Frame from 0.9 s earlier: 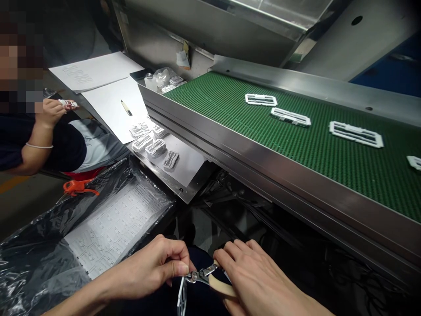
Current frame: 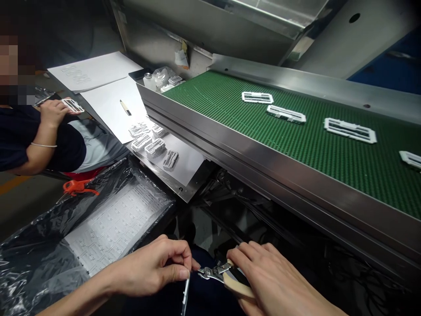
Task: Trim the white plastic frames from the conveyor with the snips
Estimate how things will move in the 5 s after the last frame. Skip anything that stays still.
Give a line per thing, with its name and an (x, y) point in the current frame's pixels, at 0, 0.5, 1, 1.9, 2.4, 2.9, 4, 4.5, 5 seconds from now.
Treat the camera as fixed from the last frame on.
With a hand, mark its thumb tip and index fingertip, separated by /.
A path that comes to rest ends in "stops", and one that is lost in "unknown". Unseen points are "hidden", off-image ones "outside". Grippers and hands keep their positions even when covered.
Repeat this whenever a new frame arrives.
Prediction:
snips with beige handles: (224, 276) (214, 279) (212, 283) (214, 282) (229, 269) (221, 271) (235, 248) (233, 243) (207, 271)
white plastic frame: (185, 295) (185, 299) (184, 304) (184, 305) (180, 282) (182, 288) (182, 270) (190, 263) (197, 256)
left hand: (193, 274)/(187, 278) (193, 273)/(187, 278) (191, 277)/(185, 281) (197, 269)/(185, 276) (185, 240)/(203, 251) (189, 240)/(209, 261) (187, 227)/(211, 242) (193, 226)/(204, 229) (193, 222)/(191, 220)
right hand: (247, 294)/(229, 264) (231, 299)/(217, 265) (228, 296)/(215, 262) (236, 285)/(235, 288) (222, 277)/(225, 268) (220, 279)/(223, 265) (226, 248)/(239, 264) (222, 240)/(225, 241) (199, 274)/(208, 263)

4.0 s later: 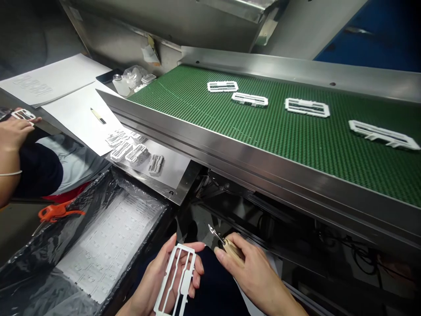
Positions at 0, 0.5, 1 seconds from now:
snips with beige handles: (227, 246) (225, 240) (202, 275)
white plastic frame: (176, 281) (183, 271) (189, 263)
left hand: (177, 234)/(203, 245) (183, 232)/(196, 232) (181, 229)/(181, 226)
right hand: (218, 248)/(232, 260) (214, 240)/(218, 240) (194, 281)/(204, 265)

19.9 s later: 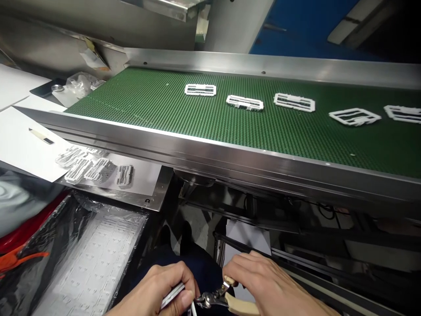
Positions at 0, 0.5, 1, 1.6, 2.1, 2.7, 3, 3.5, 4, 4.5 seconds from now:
snips with beige handles: (227, 299) (225, 301) (226, 304) (228, 303) (236, 284) (230, 282) (227, 284) (227, 285) (217, 287) (208, 286)
white plastic frame: hidden (174, 294) (177, 293) (183, 291) (183, 289) (172, 297) (174, 303) (175, 303) (169, 286) (170, 286)
white plastic frame: hidden (193, 315) outside outside (202, 310) (194, 298) (197, 305) (197, 306) (196, 276) (198, 276)
right hand: (240, 310)/(230, 298) (248, 313)/(221, 282) (252, 315)/(226, 288) (254, 314)/(239, 299) (246, 287)/(257, 296) (233, 284)/(227, 273) (236, 285)/(226, 272) (238, 280)/(240, 287) (209, 293)/(217, 288) (203, 294)/(211, 280)

